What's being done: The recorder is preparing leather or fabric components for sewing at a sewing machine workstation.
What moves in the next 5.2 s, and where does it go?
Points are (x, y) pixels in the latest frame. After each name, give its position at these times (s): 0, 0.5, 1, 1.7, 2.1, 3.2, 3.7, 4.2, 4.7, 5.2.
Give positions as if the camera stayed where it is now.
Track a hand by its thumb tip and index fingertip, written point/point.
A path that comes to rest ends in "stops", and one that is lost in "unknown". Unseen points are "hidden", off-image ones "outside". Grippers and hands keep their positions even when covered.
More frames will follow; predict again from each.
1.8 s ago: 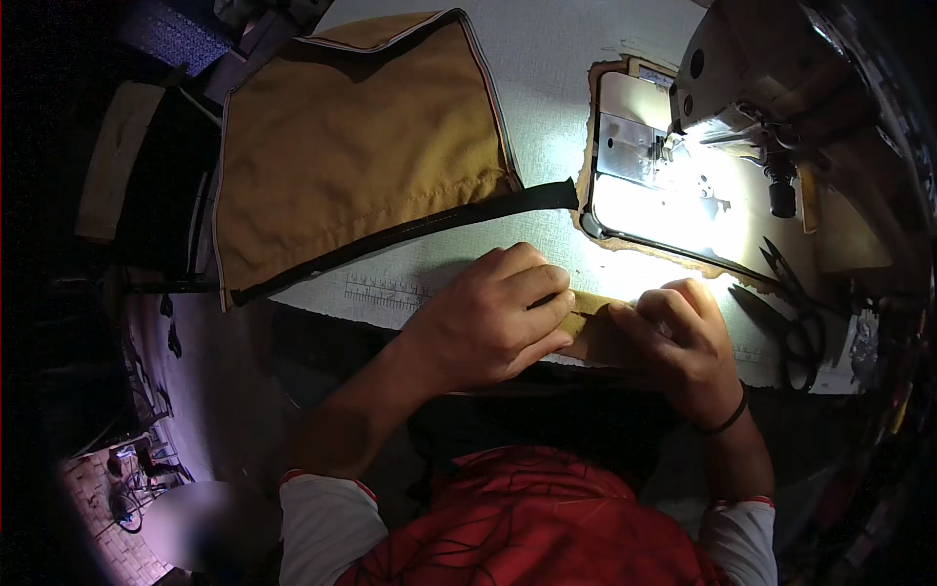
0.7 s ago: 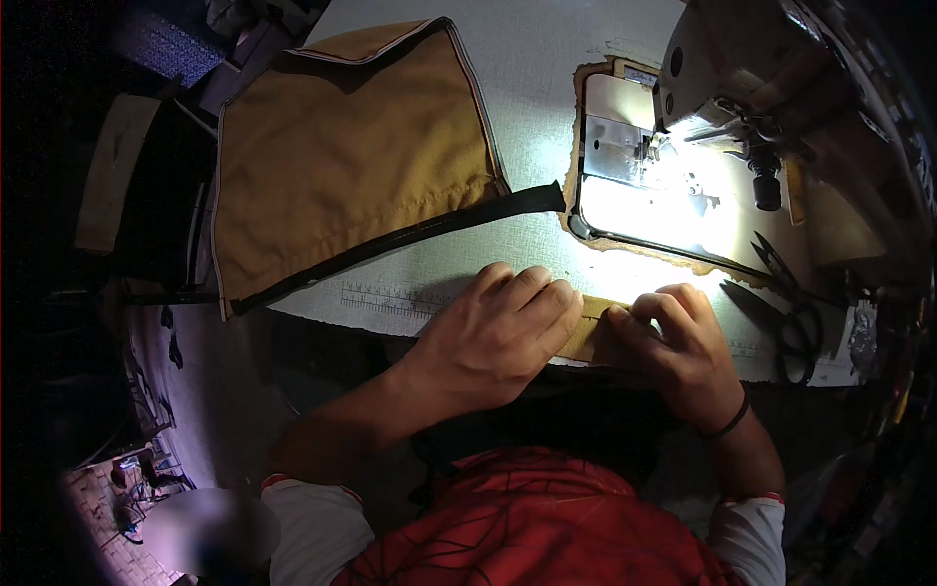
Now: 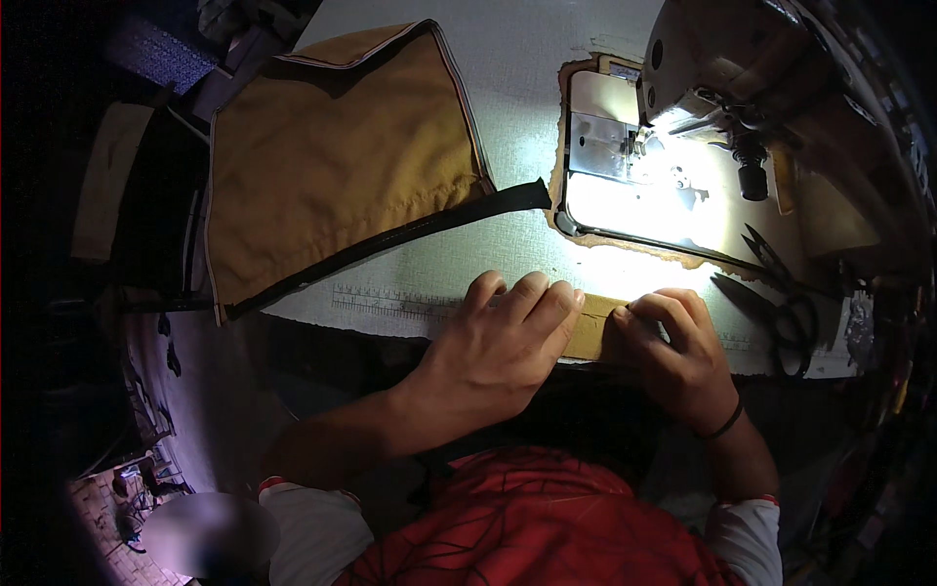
small mustard fabric piece: (587, 327) (590, 330) (594, 329) (597, 328) (594, 327) (582, 323) (580, 325) (565, 313) (572, 322) (556, 317)
left hand: (544, 347)/(574, 298) (551, 352)/(583, 300) (564, 356)/(590, 299) (569, 357)/(590, 298) (572, 359)/(585, 301) (566, 362)/(565, 296) (559, 362)/(547, 288) (555, 364)/(545, 287) (556, 370)/(532, 291) (552, 364)/(534, 288)
right hand: (637, 350)/(618, 311) (599, 374)/(613, 303) (599, 373)/(628, 306) (608, 369)/(644, 305) (584, 371)/(617, 303) (566, 373)/(598, 300) (594, 371)/(629, 306) (550, 360)/(589, 295) (586, 364)/(633, 290) (541, 375)/(570, 306)

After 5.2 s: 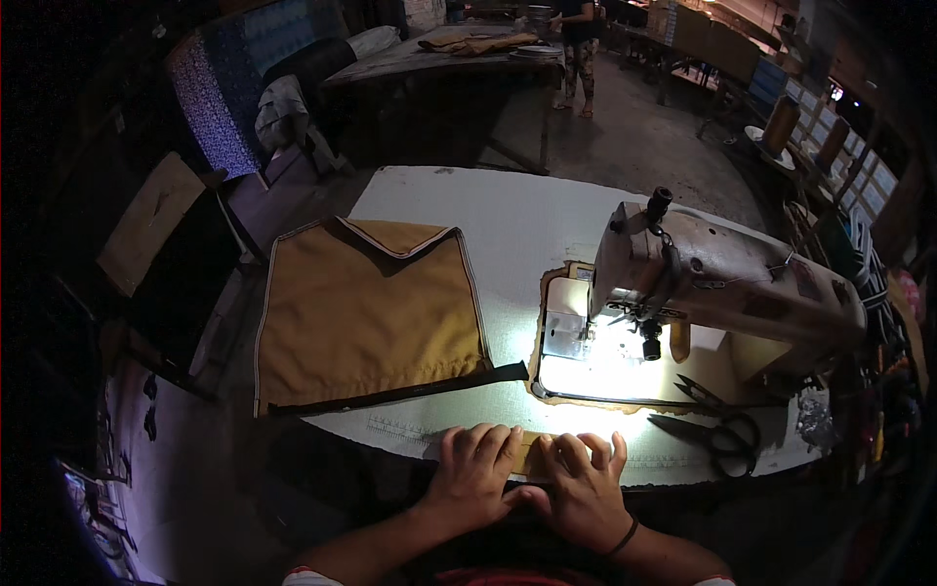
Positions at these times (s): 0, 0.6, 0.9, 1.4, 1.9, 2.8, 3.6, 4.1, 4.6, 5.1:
small mustard fabric piece: (533, 454) (540, 458) (542, 457) (554, 458) (555, 466) (559, 459) (538, 460) (540, 457) (551, 456) (554, 460)
left hand: (530, 489)/(517, 433) (532, 498)/(533, 440) (530, 495)/(539, 437) (531, 494)/(548, 443) (539, 496)/(552, 448) (540, 486)/(554, 445) (513, 481)/(522, 428) (509, 499)/(527, 439) (533, 494)/(547, 441) (540, 494)/(550, 440)
right hand: (521, 496)/(544, 446) (524, 494)/(544, 446) (529, 496)/(546, 447) (536, 499)/(555, 451) (544, 500)/(562, 455) (572, 488)/(580, 445) (532, 472)/(543, 440) (540, 484)/(556, 444) (546, 483)/(559, 444) (549, 493)/(568, 449)

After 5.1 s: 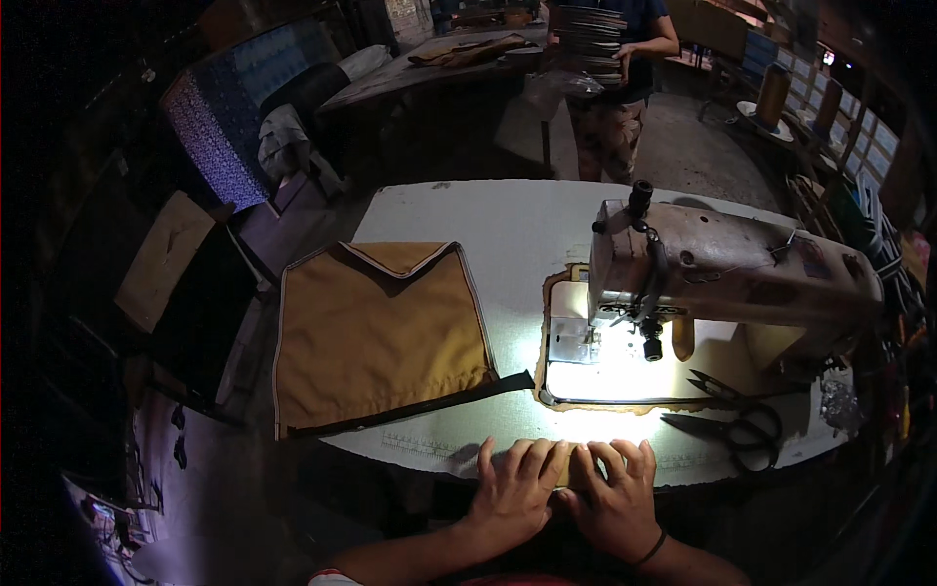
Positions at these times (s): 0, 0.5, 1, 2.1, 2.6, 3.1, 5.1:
left hand: (556, 500)/(562, 446) (559, 500)/(561, 447) (563, 499)/(563, 445) (579, 508)/(563, 442) (585, 511)/(566, 446) (511, 441)/(497, 398) (522, 53)/(520, 50)

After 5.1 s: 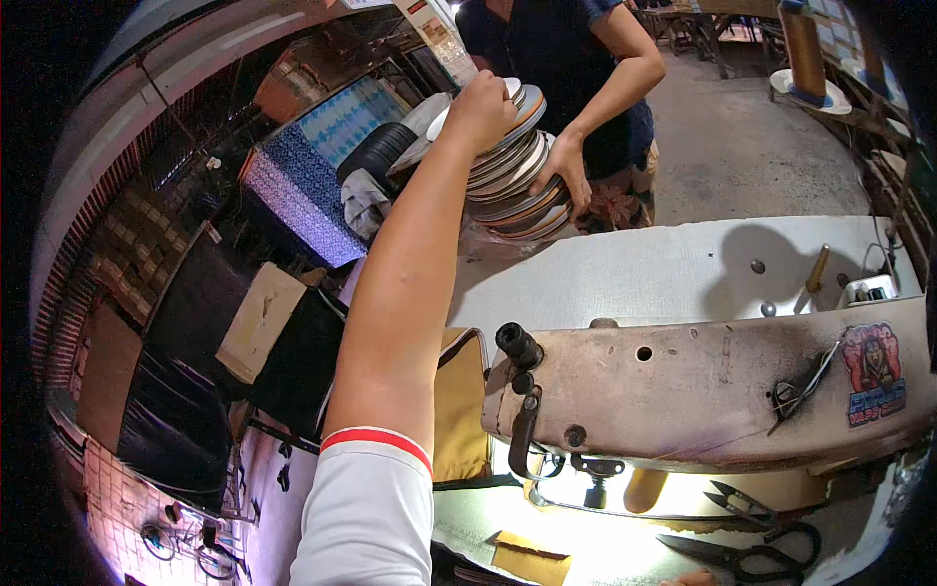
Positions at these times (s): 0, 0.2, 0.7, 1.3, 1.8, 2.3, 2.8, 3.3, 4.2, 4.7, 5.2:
left hand: (506, 102)/(506, 98) (510, 107)/(506, 101) (521, 97)/(513, 97) (510, 100)/(509, 100) (508, 102)/(504, 100) (512, 111)/(514, 111) (499, 126)/(502, 120) (491, 257)/(487, 239) (497, 226)/(489, 212) stops
right hand: outside outside/(665, 584) outside/(664, 584) outside/(664, 584) outside/(665, 585) outside/(669, 583) outside/(670, 584) outside/(679, 578) (684, 582)/(683, 578) stops

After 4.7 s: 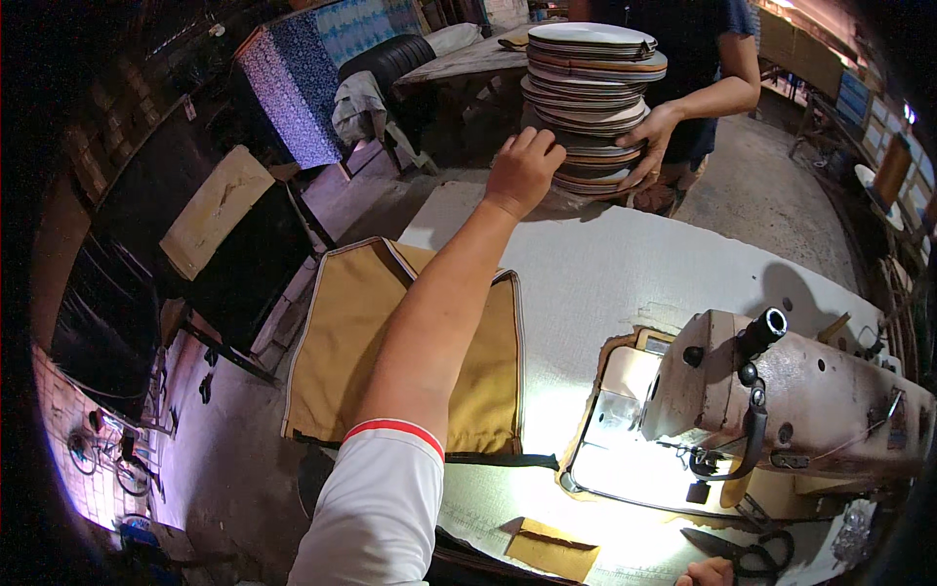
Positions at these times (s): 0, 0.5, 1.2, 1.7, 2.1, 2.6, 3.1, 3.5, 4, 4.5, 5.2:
left hand: (554, 159)/(556, 156) (558, 160)/(555, 155) (556, 153)/(556, 143) (554, 158)/(555, 155) (554, 179)/(543, 151) (546, 178)/(526, 156) (528, 84)/(537, 105) (533, 55)/(552, 78) (498, 64)/(536, 74) (498, 72)/(530, 81) (571, 101)/(547, 63)

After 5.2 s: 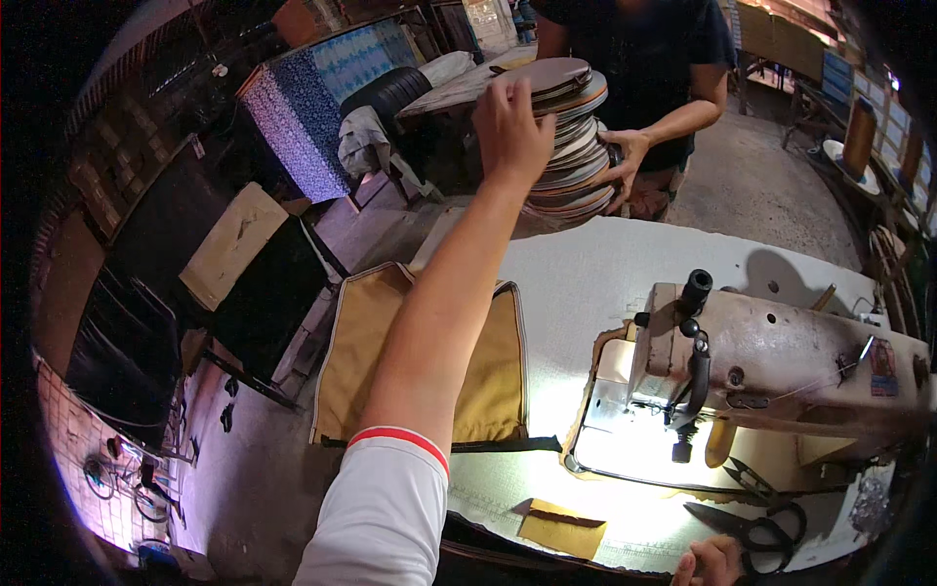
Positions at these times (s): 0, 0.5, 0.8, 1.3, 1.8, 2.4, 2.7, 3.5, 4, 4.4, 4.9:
left hand: (548, 129)/(523, 97) (509, 182)/(507, 187) (518, 183)/(519, 184) (498, 181)/(492, 172) (550, 107)/(549, 79) (544, 91)/(541, 86) (554, 99)/(552, 94) (579, 114)/(565, 86) (539, 102)/(538, 98) (533, 114)/(530, 98) (554, 139)/(561, 121)

